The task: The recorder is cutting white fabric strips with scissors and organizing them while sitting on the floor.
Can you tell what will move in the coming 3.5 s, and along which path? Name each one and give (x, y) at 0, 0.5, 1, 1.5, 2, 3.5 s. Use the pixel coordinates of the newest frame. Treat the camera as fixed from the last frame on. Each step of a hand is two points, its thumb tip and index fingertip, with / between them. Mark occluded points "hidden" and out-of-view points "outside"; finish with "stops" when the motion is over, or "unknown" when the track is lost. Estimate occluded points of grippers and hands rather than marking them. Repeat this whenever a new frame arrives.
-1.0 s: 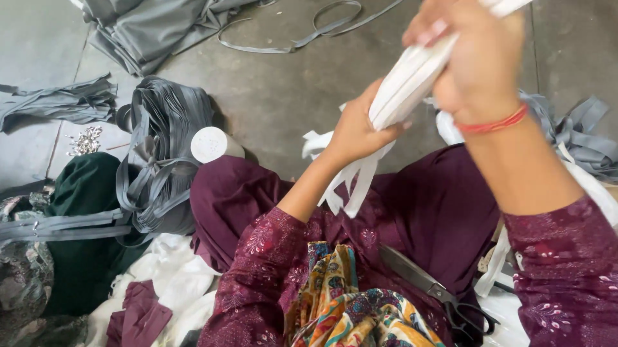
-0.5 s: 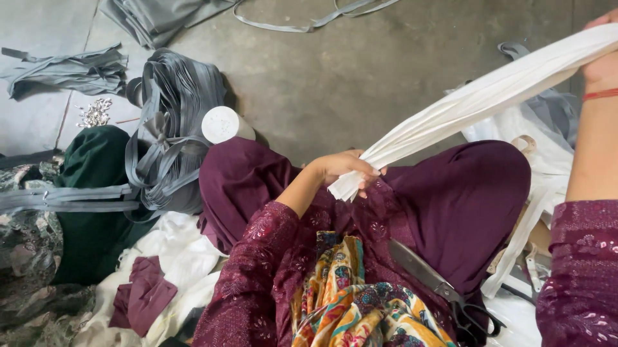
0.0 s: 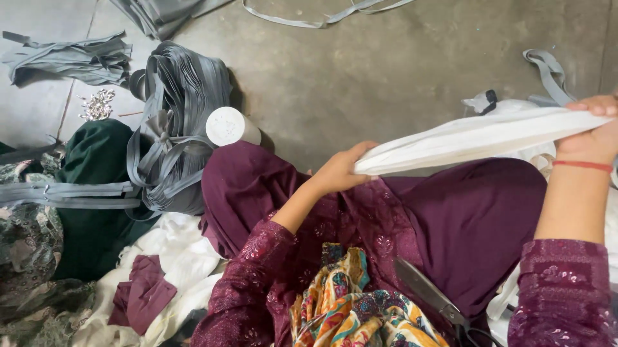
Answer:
bundle of white fabric strips: (483, 137) (464, 160) (473, 156) (454, 151) stops
left hand: (370, 177)/(378, 146) (367, 163)/(387, 178) (357, 191)/(366, 185) (343, 189)/(356, 183) stops
right hand: outside/(612, 122) (592, 129)/(585, 148) (599, 126)/(581, 127) (515, 125)/(515, 119) (510, 121)/(508, 116) (514, 120)/(515, 116)

